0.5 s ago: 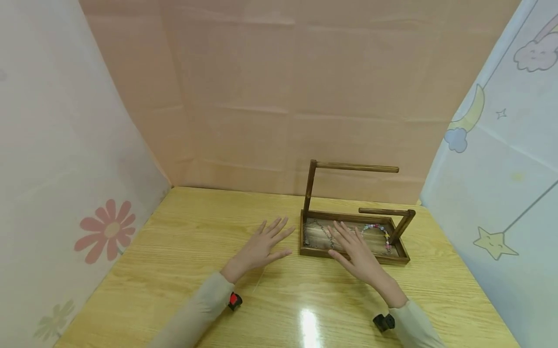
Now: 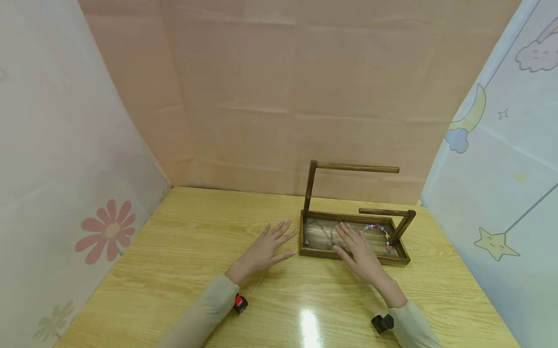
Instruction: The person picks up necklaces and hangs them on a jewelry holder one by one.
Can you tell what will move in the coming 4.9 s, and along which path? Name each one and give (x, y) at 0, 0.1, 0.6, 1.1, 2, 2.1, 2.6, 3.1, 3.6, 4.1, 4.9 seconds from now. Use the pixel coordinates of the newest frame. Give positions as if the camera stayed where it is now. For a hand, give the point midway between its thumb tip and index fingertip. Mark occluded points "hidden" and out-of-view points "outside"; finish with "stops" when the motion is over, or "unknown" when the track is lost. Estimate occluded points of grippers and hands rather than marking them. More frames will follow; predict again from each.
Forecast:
right hand: (341, 240) (342, 240) (347, 238) (354, 235) (369, 235) (370, 235) (369, 237) (369, 239) (368, 241) (371, 247) (374, 244)

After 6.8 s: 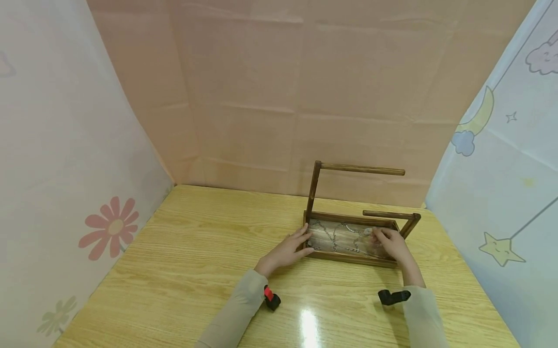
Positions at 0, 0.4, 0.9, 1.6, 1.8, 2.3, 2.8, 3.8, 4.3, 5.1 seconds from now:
colorful beaded necklace: (371, 235) (372, 234) (375, 237) (376, 237) (375, 236) (372, 234) (368, 232) (363, 220) (361, 210) (357, 198)
right hand: (379, 233) (384, 230) (388, 227) (393, 225) (393, 224) (393, 220) (391, 215) (388, 203) (385, 192) (378, 177)

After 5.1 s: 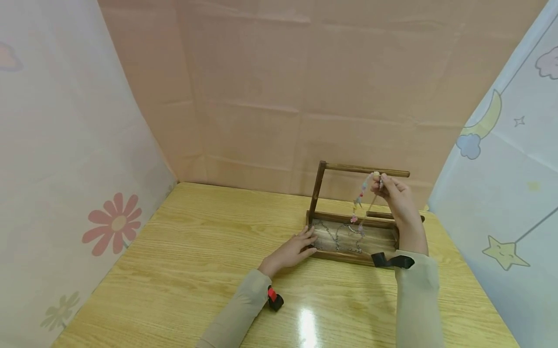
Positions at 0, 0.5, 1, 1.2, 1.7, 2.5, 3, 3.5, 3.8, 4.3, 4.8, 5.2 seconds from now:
colorful beaded necklace: (362, 199) (361, 198) (361, 195) (363, 195) (370, 196) (386, 198) (395, 199) (401, 199) (402, 197) (401, 193) (402, 190) (401, 188)
right hand: (383, 179) (383, 179) (384, 178) (386, 179) (393, 182) (408, 180) (419, 179) (423, 178) (425, 174) (426, 169) (425, 165) (423, 161)

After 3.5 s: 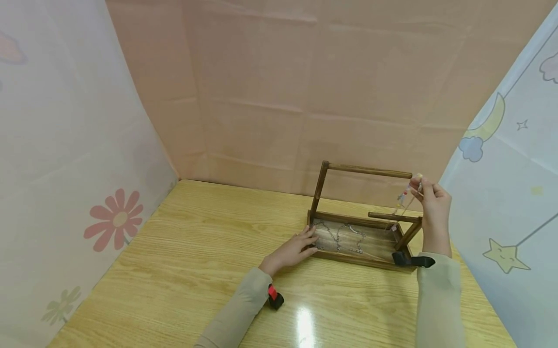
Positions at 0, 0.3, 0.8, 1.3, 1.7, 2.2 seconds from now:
colorful beaded necklace: (404, 200) (404, 198) (404, 194) (404, 191) (403, 190) (398, 187)
right hand: (426, 179) (428, 175) (429, 171) (428, 167) (426, 163) (423, 159)

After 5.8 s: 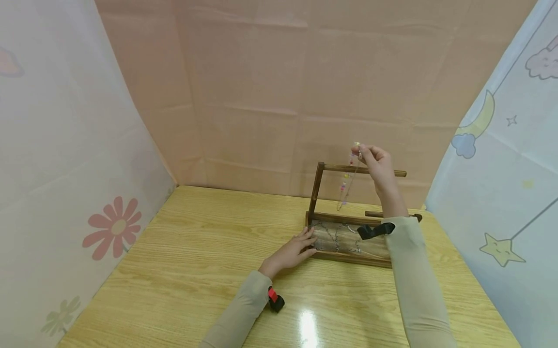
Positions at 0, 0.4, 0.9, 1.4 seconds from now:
right hand: (364, 149) (358, 148) (353, 148) (351, 149)

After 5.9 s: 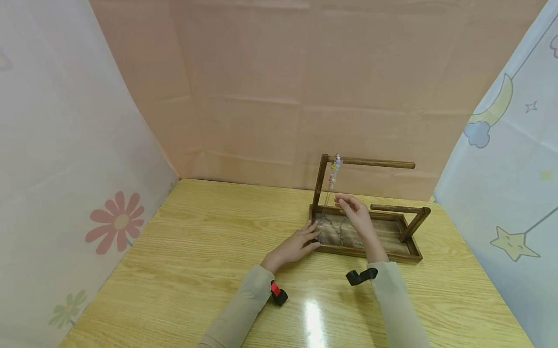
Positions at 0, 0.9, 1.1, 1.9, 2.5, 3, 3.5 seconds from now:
right hand: (344, 199) (349, 205) (350, 206) (350, 212) (349, 217) (349, 221) (350, 225)

